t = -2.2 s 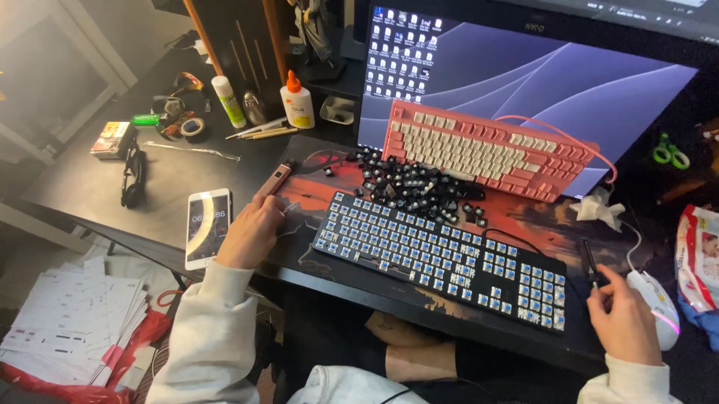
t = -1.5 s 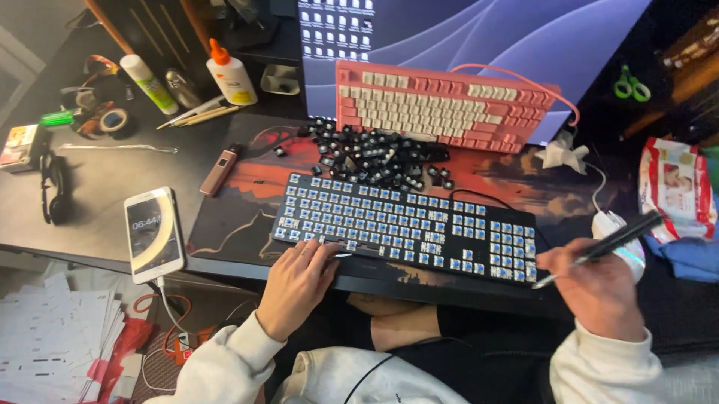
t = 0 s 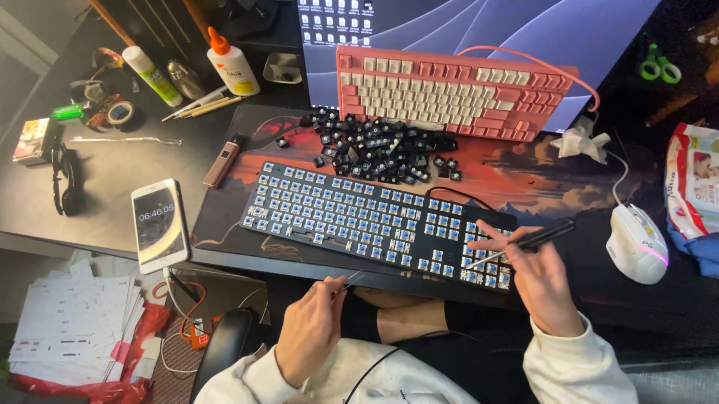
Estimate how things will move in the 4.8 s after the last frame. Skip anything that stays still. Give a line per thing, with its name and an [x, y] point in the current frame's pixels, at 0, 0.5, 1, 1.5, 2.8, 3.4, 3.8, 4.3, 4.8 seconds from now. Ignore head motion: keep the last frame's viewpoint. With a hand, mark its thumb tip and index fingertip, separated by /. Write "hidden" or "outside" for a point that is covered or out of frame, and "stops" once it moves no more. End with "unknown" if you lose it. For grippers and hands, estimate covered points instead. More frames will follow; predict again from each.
black keyboard with exposed blue switches: [376, 226] [380, 227] [396, 227] [415, 232] [422, 235] stops
black-handled screwdriver: [528, 241] [531, 250] [542, 250] [539, 239] [395, 177] [389, 179] [389, 180] [389, 180] [381, 187]
small metal tweezers: [351, 279] hidden hidden hidden [354, 195] stops
left hand: [344, 293]/[340, 289] [248, 199]/[248, 191] [258, 224]/[260, 221] [286, 223]/[304, 207] [352, 191]/[356, 190] [353, 192]/[355, 196] stops
right hand: [511, 250]/[509, 243] [526, 258]/[519, 246] [489, 281]/[520, 251] [510, 250]/[510, 242] [383, 176]/[385, 180] [377, 176]/[378, 180] [376, 180]/[378, 182] [374, 180]/[376, 179] [364, 192]/[369, 190]

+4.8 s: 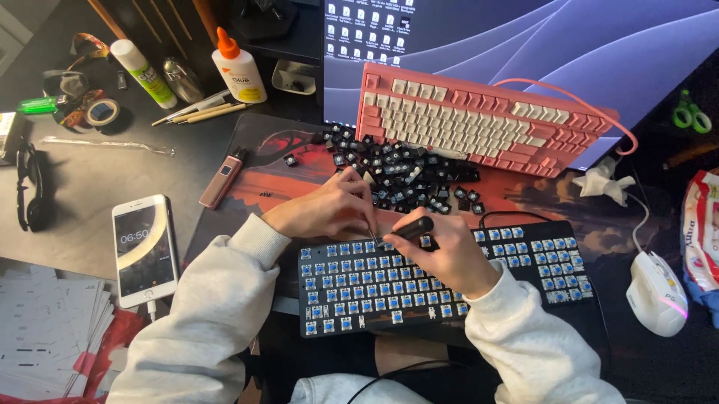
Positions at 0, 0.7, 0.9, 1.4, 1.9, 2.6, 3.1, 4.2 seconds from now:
black-handled screwdriver: [408, 231] [396, 230] [396, 230] [390, 236] hidden hidden hidden hidden
left hand: [372, 229]/[372, 230] [371, 230]/[370, 233] [371, 231]/[369, 234] [372, 231]/[374, 235] [372, 232]/[373, 235] [375, 229]/[368, 233] [374, 235]/[358, 229] [372, 229]/[364, 231]
right hand: [389, 236]/[394, 233] [378, 239]/[390, 252] [362, 243]/[387, 258] [401, 241]/[391, 238] [394, 236]/[385, 218] [411, 234]/[391, 233] [391, 243]/[362, 234] [389, 234]/[372, 218]

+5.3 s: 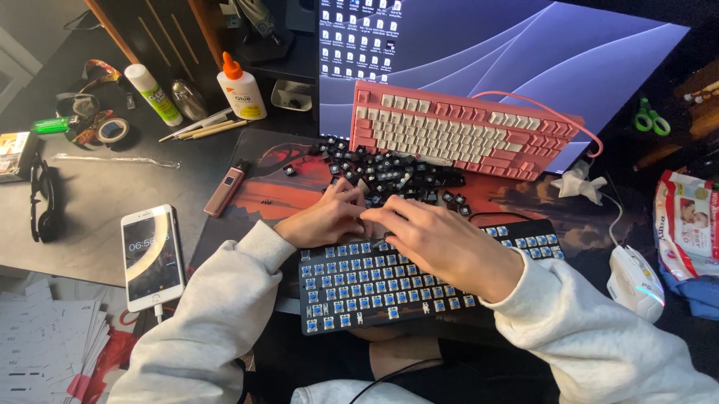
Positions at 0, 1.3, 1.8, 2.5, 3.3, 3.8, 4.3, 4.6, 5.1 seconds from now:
black-handled screwdriver: [381, 230] hidden hidden [442, 216] [487, 212] [496, 198] [475, 215] [473, 214] [468, 217]
small metal tweezers: hidden hidden hidden hidden [253, 202] [296, 197] [427, 223] [428, 225] [422, 227]
left hand: [367, 229]/[364, 234] [371, 231]/[360, 234] [368, 229]/[363, 233] [287, 189]/[292, 187] [235, 203]/[244, 195] [296, 202]/[303, 195] [422, 216]/[416, 222] [423, 221]/[419, 225] [420, 222]/[421, 230]
right hand: [389, 236]/[367, 223] [379, 243]/[354, 223] [405, 246]/[354, 229] [434, 221]/[423, 204] [496, 206]/[496, 198] [489, 202]/[494, 186] [472, 214]/[464, 205] stops

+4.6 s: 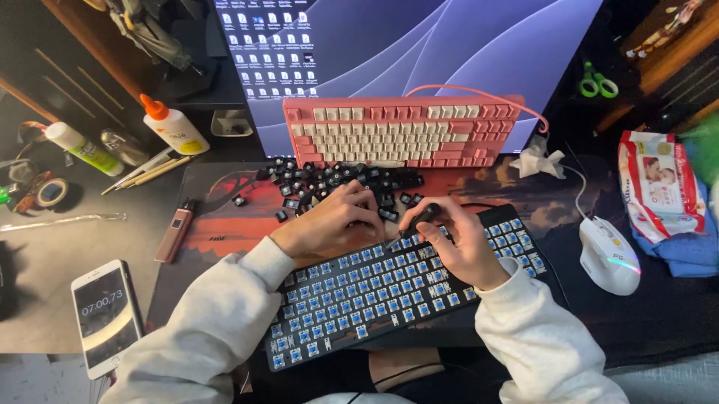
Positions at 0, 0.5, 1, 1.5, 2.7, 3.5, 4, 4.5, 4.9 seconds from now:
black-handled screwdriver: [419, 221] [415, 224] [400, 231] [397, 238] hidden hidden hidden hidden hidden
right hand: [416, 219]/[409, 213] [415, 223]/[408, 217] [389, 237]/[386, 225] [392, 247]/[392, 248] [419, 243]/[405, 233] [413, 233]/[367, 217] [383, 239]/[373, 211] [386, 239]/[362, 218] [385, 238]/[362, 220]

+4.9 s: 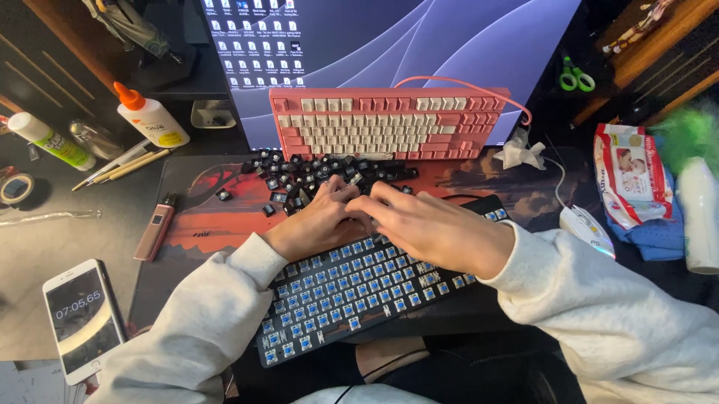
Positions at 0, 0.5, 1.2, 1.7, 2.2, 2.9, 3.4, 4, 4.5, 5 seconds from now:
black-handled screwdriver: hidden hidden [386, 225] hidden hidden hidden hidden [389, 231] [482, 203] [498, 199]
left hand: [367, 225]/[358, 235] [367, 231]/[361, 236] [366, 229]/[365, 235] [368, 229]/[362, 234] [366, 228]/[364, 235] [365, 230]/[363, 235] [366, 230]/[363, 234] [361, 214]/[361, 217] [175, 239]/[184, 235] [175, 248]/[175, 239]
right hand: [379, 228]/[356, 211] [380, 232]/[359, 215] [395, 232]/[363, 204] [410, 240]/[359, 229] [405, 234]/[398, 234] [409, 229]/[408, 235] [406, 227]/[403, 231] [393, 230]/[415, 226] [499, 207]/[493, 206] [516, 201]/[510, 201]

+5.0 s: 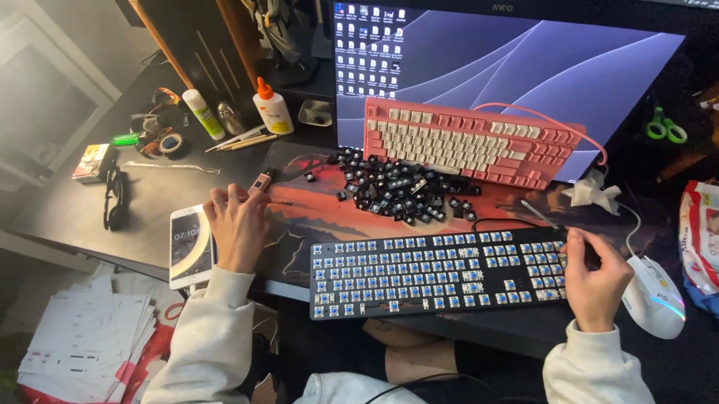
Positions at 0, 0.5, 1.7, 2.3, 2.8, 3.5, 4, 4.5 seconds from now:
black keyboard with exposed blue switches: [443, 273] [443, 273] [394, 256] stops
black-handled screwdriver: [558, 228] [567, 238] [513, 299] [515, 284] [438, 241] [389, 213] [388, 213] [375, 213]
small metal tweezers: [281, 203] [278, 203] [318, 256] [347, 267] [348, 255] [357, 243] stops
left hand: [265, 209]/[267, 202] [263, 213]/[269, 199] [317, 263]/[304, 229] [321, 279]/[343, 251] [347, 258]/[338, 262] [338, 270]/[349, 256] [338, 274]/[349, 264] [340, 274]/[351, 263]
right hand: [577, 233]/[570, 232] [584, 243]/[578, 245] [522, 304]/[514, 293] [525, 293]/[514, 279] [434, 246]/[433, 238] [382, 216]/[386, 213] [381, 219]/[382, 214] [363, 221]/[371, 216]

